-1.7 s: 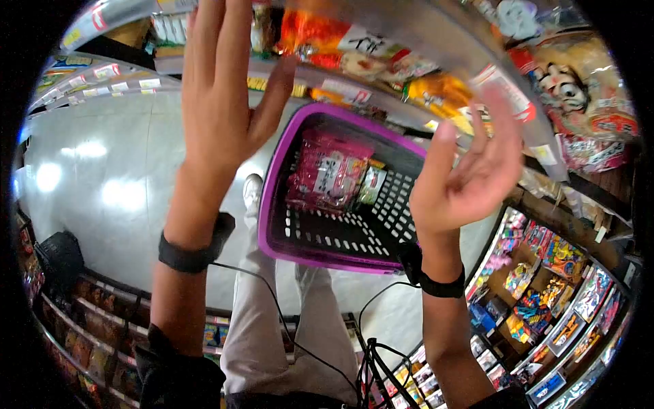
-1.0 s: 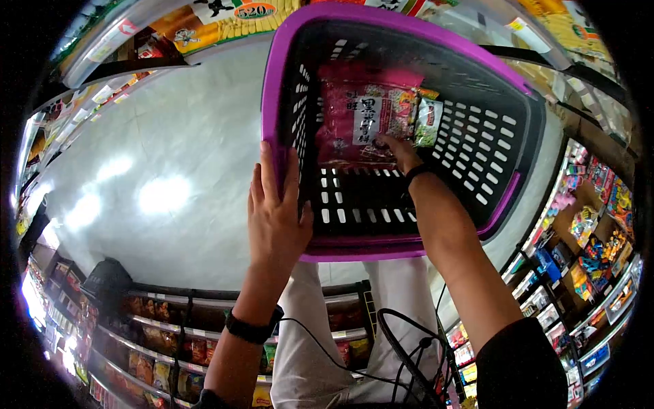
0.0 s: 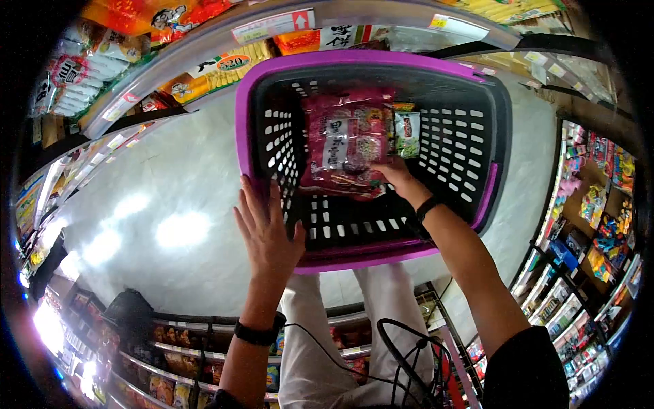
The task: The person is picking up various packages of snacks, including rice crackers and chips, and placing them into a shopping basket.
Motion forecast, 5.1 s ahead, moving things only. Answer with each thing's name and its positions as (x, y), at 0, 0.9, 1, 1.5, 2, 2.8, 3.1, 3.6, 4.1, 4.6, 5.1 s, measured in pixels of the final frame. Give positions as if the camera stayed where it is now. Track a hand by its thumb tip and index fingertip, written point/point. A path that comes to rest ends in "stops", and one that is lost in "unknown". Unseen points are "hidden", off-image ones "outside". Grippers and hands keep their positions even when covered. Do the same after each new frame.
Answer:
pink rice cracker bag: (345, 145) (366, 203) (359, 203) (373, 209) hidden hidden hidden hidden hidden hidden hidden
small green and white snack packet: (407, 133) (407, 133) (402, 125) (419, 152) (609, 317) hidden hidden hidden hidden hidden hidden
left hand: (294, 219)/(273, 179) (318, 230)/(311, 220) (321, 237)/(312, 225) (312, 257)/(298, 237) unknown
right hand: (368, 162)/(371, 160) (397, 145)/(403, 140) (382, 136)/(401, 125) (432, 154)/(423, 161) unknown

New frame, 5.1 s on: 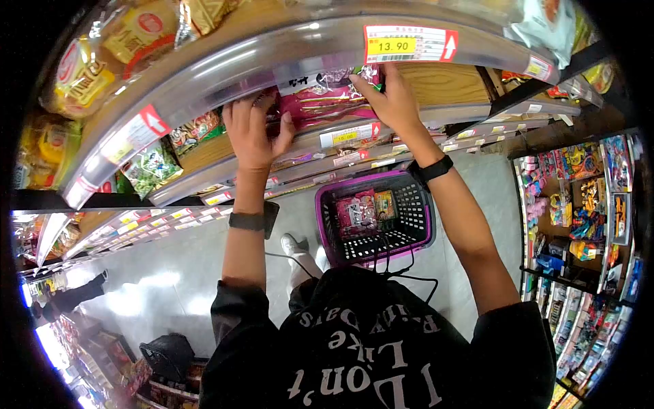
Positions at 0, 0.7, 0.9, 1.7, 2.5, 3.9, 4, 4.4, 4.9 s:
pink rice cracker bag: (325, 97) (313, 89) (306, 99) stops
pink rice cracker bag: (357, 213) (357, 213) (357, 213) (357, 213) (357, 213) (355, 216) (360, 218) (394, 230) (459, 223)
small orange rice cracker packet: (385, 206) (385, 206) (385, 206) (385, 206) (380, 207) (350, 243) (351, 246) (357, 261) (361, 268)
left hand: (284, 106)/(273, 94) (265, 95)/(261, 91) (266, 135)/(262, 133) (350, 244)/(349, 240) (353, 248)/(352, 242) (356, 258)/(352, 254) (356, 262)/(351, 256) (365, 273)/(346, 259) (370, 286)/(342, 270)
right hand: (355, 78)/(374, 56) (346, 83)/(371, 58) (382, 159)/(412, 127) (394, 232)/(402, 226) (378, 215)/(381, 216) (364, 222)/(367, 221) (371, 226)/(374, 230) (415, 246)/(417, 251) (490, 253)/(492, 252)

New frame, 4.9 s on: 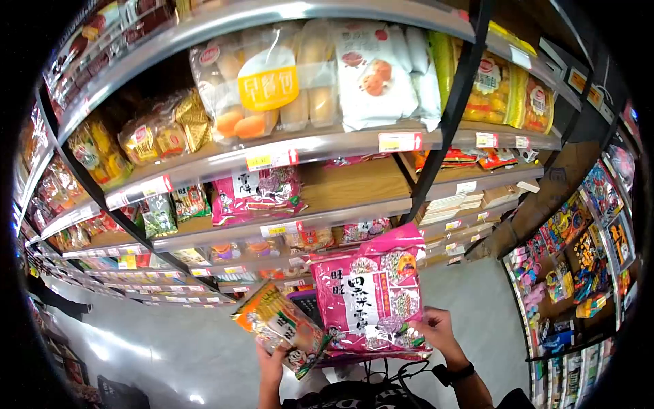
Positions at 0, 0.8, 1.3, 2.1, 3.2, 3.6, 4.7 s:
black shopping basket with purple rim: (307, 304) (307, 304) (307, 304) (307, 304) (307, 304) (307, 304) (378, 375)
pink rice cracker bag: (370, 297) (352, 186) (344, 194) (350, 187) (350, 187) hidden hidden
small orange rice cracker packet: (281, 327) (208, 280) (188, 215) (185, 209) (185, 209) hidden hidden
left hand: (284, 341)/(267, 327) (203, 299)/(196, 282) (189, 210)/(177, 199) (182, 212)/(174, 199) (269, 324)/(270, 319) (290, 325)/(284, 315) (349, 339)/(350, 332)
right hand: (409, 323)/(414, 324) (389, 158)/(390, 160) (341, 198)/(349, 182) (344, 193)/(350, 178) (390, 401)/(393, 402) (389, 345)/(404, 337) outside

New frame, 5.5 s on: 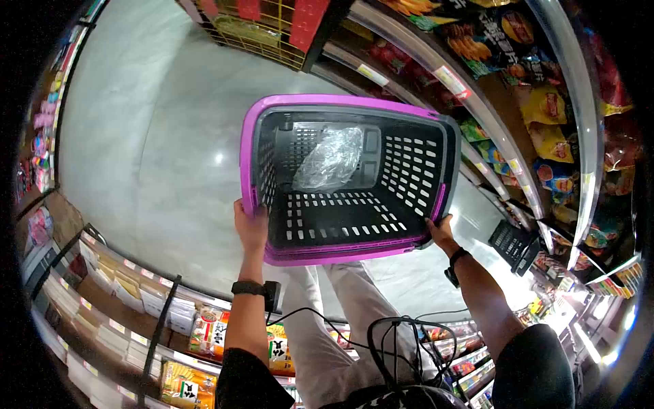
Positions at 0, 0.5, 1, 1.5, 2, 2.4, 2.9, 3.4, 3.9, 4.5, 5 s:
black shopping basket with purple rim: (345, 179) (377, 175) (388, 160) (381, 162) stops
black and blue Lay's chip bag: (531, 66) (531, 66) (531, 66) (493, 49) (471, 131) (398, 172) (385, 170) (423, 170) stops
black and yellow Lay's chip bag: (490, 36) (490, 36) (490, 36) (490, 36) (490, 36) (490, 36) (490, 36) (490, 36) outside (422, 141) (393, 177)
left hand: (260, 204)/(248, 199) (303, 173)/(292, 163) (314, 151)/(301, 143) (316, 152)/(303, 145) (374, 173)/(357, 144) (398, 178)/(382, 178) (370, 192)/(361, 192) (385, 208)/(373, 202) (367, 194)/(364, 189) (389, 164)/(378, 147) (377, 172)/(386, 175)
right hand: (425, 213)/(439, 208) (435, 234)/(441, 226) (446, 196)/(467, 192) (489, 52)/(510, 53) (467, 156)/(495, 151) (413, 196)/(422, 182) (392, 182)/(395, 179) (413, 169)/(414, 164) (432, 18)/(445, 12) (444, 179)/(452, 178) (412, 202)/(421, 187)

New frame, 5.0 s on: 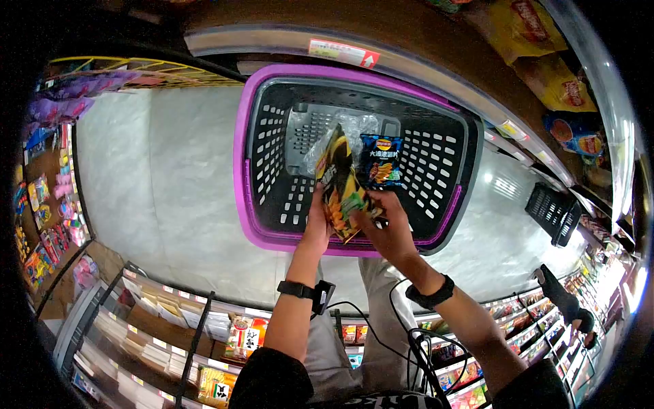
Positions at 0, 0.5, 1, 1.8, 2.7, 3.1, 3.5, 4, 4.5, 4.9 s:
black and yellow Lay's chip bag: (342, 184) (383, 164) (361, 147) stops
black and red Lay's chip bag: outside outside outside (474, 96) (372, 185) (376, 163) (377, 156) stops
yellow Lay's chip bag: (519, 29) (519, 29) (519, 29) (519, 29) (519, 29) (519, 29) (519, 29) (473, 72) (366, 201) (406, 189)
left hand: (320, 183)/(340, 182) (339, 219)/(324, 212) (341, 223)/(327, 217) (340, 211)/(331, 197) (348, 208)/(343, 208) (355, 220)/(342, 209) (355, 219)/(346, 212) (355, 218)/(351, 212) (348, 213)/(359, 206) (369, 220)/(356, 211)
right hand: (357, 213)/(368, 192) (389, 185)/(395, 185) (437, 70)/(459, 53) (454, 164)/(485, 155) (383, 199)/(385, 190) (378, 187)/(376, 182) (482, 86)/(510, 85) (535, 95)/(525, 96) (386, 226)/(400, 206) (406, 197)/(414, 192)

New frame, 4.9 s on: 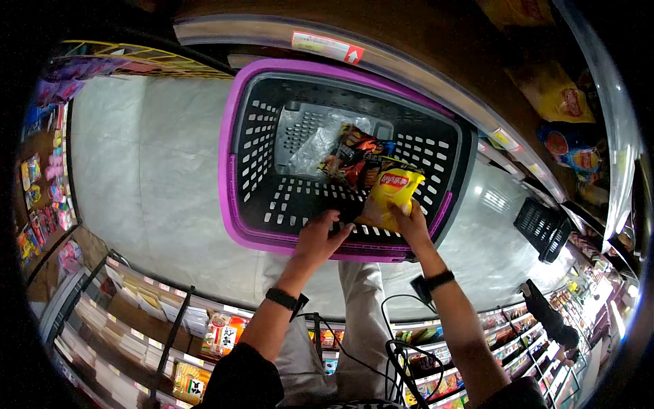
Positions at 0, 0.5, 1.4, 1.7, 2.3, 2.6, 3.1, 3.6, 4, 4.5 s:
yellow Lay's chip bag: (390, 194) (381, 166) stops
yellow Lay's chip bag: (557, 94) (557, 94) (502, 137) (352, 190) (328, 195) (317, 147) stops
blue Lay's chip bag: (570, 146) (570, 146) (570, 146) (570, 146) (570, 146) (570, 146) (570, 146) (572, 163) (407, 170) (347, 183)
left hand: (350, 224)/(336, 213) (350, 230)/(336, 220) (350, 212)/(348, 201) (339, 206)/(339, 191) (304, 202)/(304, 200) (310, 203)/(306, 196) (329, 224)/(318, 219) (337, 217)/(329, 209) (379, 212)/(374, 179) (327, 187)/(345, 199)
right hand: (391, 203)/(399, 198) (399, 163)/(397, 159) (488, 159)/(524, 148) (354, 225)/(386, 189) (343, 202)/(357, 193) (343, 180)/(350, 175) (550, 155)/(575, 180) (564, 155)/(571, 160) (384, 211)/(424, 178) (365, 207)/(379, 187)

